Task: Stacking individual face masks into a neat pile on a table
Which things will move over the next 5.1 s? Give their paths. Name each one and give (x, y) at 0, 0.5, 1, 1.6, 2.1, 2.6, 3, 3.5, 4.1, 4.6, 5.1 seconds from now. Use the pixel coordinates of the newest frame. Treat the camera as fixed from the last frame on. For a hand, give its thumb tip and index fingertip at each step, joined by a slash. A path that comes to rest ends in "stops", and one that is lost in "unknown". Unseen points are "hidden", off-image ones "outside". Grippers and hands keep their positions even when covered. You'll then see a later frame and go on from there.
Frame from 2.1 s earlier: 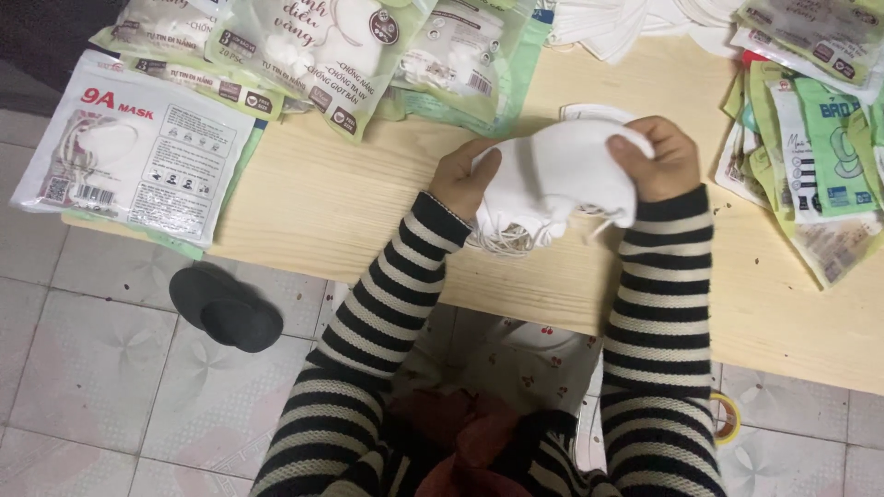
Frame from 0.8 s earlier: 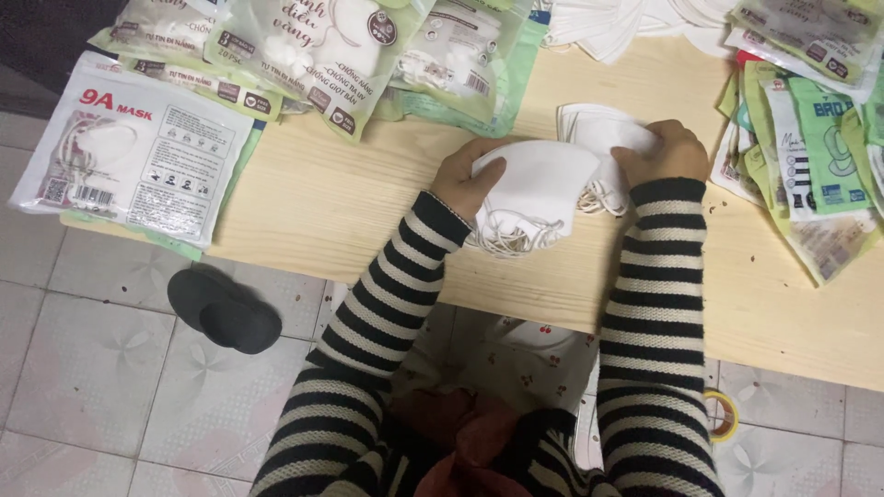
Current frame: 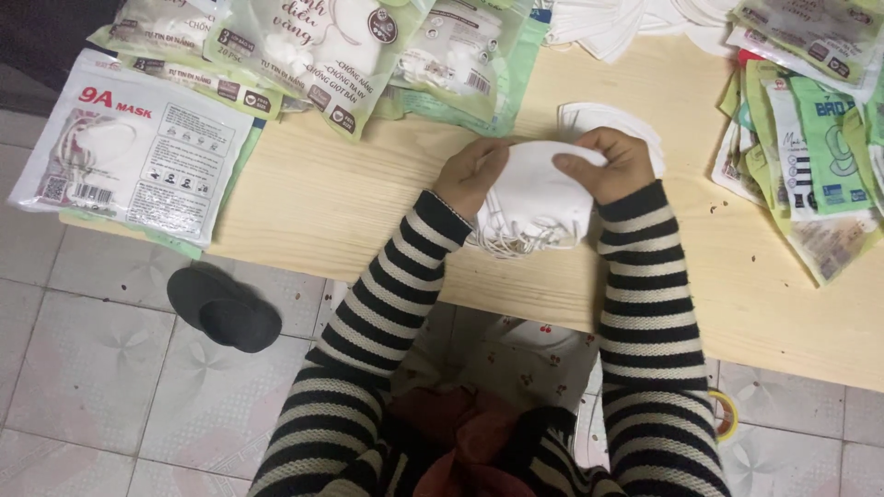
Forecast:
white face mask: hidden (605, 144) (607, 143) (614, 141) (563, 176) (533, 190) (538, 188) (538, 189) hidden hidden hidden
white face mask: hidden hidden hidden hidden hidden hidden (604, 144) (603, 144) (601, 159) (541, 193) (540, 193)
left hand: (501, 150)/(512, 139) (501, 157)/(511, 143) (502, 157)/(510, 147) (503, 157)/(511, 146) (498, 145)/(509, 134) (501, 159)/(514, 144) (502, 160)/(511, 133) (511, 170)/(524, 158) (513, 156)/(524, 156) (521, 155)/(526, 160) (523, 163)/(522, 155)
right hand: (555, 155)/(570, 148) (612, 144)/(659, 114) (612, 151)/(650, 123) (659, 121)/(660, 123) (590, 135)/(598, 126) (564, 141)/(563, 145) (611, 146)/(652, 116) (623, 142)/(641, 128) (640, 121)/(637, 114) (623, 116)/(623, 116) (604, 147)/(648, 112)

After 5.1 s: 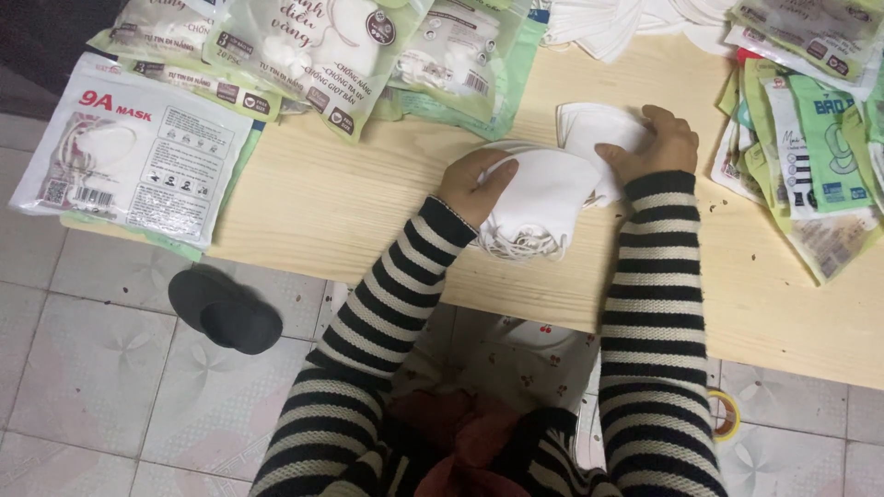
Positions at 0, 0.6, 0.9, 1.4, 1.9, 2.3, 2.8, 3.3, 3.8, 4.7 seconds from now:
thick stack of white masks: (533, 202) (531, 187) (520, 195) (529, 197) (524, 186) (534, 197) (492, 170) (450, 133) (504, 183) (501, 183)
white face mask: (604, 141) (679, 135) (583, 178) (543, 189) (608, 183) (546, 187) (499, 156) (440, 101) hidden hidden
white face mask: hidden hidden hidden hidden hidden hidden (575, 134) (569, 139) (599, 149) (513, 195)
left hand: (522, 163)/(521, 156) (495, 147)/(505, 144) (497, 147)/(507, 141) (493, 155)/(508, 155) (475, 139)/(493, 153) (496, 145)/(513, 131) (466, 117)/(475, 112) (388, 62)/(402, 58) (481, 135)/(486, 135) (471, 158)/(488, 154)
right hand: (602, 147)/(646, 112) (720, 109)/(728, 110) (615, 124)/(629, 123) (565, 134)/(576, 132) (639, 128)/(650, 133) (565, 134)/(578, 134) (588, 131)/(608, 117) (577, 148)/(605, 121) (633, 139)/(641, 130) (559, 173)/(559, 165)

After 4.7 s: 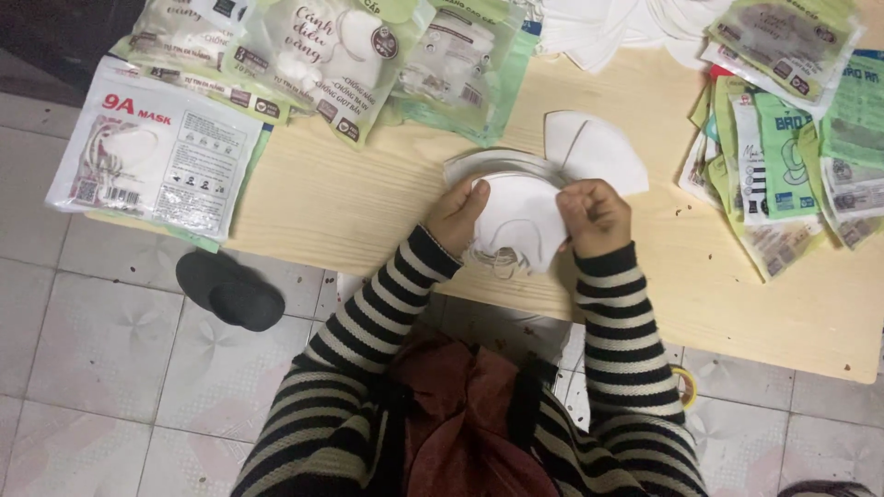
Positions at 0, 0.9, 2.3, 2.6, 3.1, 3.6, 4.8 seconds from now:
thick stack of white masks: (508, 207) (521, 212) (522, 208) (522, 207) (518, 209) (517, 215) (578, 154)
white face mask: (605, 156) (614, 160) (522, 209) (520, 207) (516, 208) hidden hidden
white face mask: (562, 138) (562, 138) (576, 143) (572, 141) (609, 146) (512, 207) hidden
left hand: (480, 184)/(497, 178) (477, 179)/(490, 176) (491, 181)/(501, 168) (486, 179)/(495, 166) (484, 186)/(495, 171) (485, 177)/(494, 177) (478, 202)/(483, 197)
right hand: (564, 197)/(564, 190) (643, 156)/(651, 156) (590, 145)/(626, 110) (587, 145)/(606, 129) (634, 134)/(660, 108) (537, 179)/(559, 150) (578, 163)/(622, 112)

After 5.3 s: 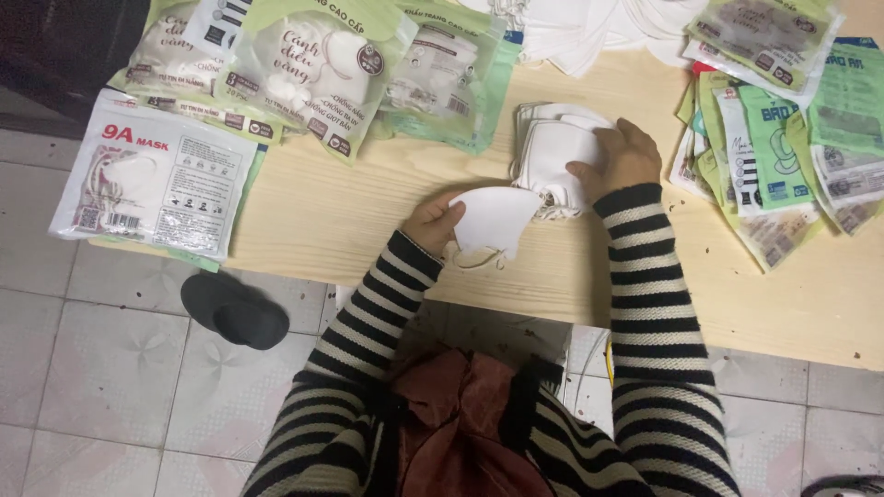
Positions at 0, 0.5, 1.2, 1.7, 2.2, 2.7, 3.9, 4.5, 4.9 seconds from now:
white face mask: (569, 160) (555, 198) (496, 221) (493, 222) (494, 225) (492, 224) (489, 225) hidden hidden
white face mask: hidden hidden hidden hidden (568, 163) (570, 175) (570, 177) (490, 225) (495, 227)
left hand: (464, 203)/(474, 190) (454, 195)/(466, 187) (452, 190)/(469, 188) (457, 196)/(469, 185) (460, 198)/(469, 189) (456, 199)/(465, 188) (457, 196)/(467, 188) (455, 191)/(470, 182) (463, 198)/(471, 182)
right hand: (571, 165)/(598, 131) (565, 180)/(576, 169) (508, 201)/(518, 198) (575, 151)/(580, 152) (565, 170)/(604, 126) (608, 142)/(610, 142) (606, 157)/(612, 162) (499, 200)/(509, 194) (546, 165)/(553, 154)

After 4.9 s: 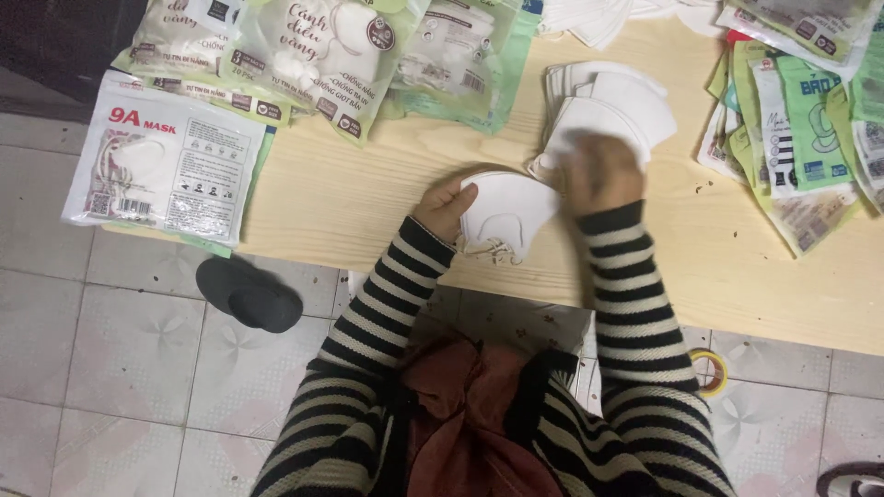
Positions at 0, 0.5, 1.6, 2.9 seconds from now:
white face mask: (587, 135) (581, 144) (506, 210) (511, 210)
white face mask: hidden hidden (597, 134) (574, 151)
right hand: (564, 147)/(572, 135) (597, 148)/(616, 141) (525, 173)/(536, 165) (607, 144)/(620, 123)

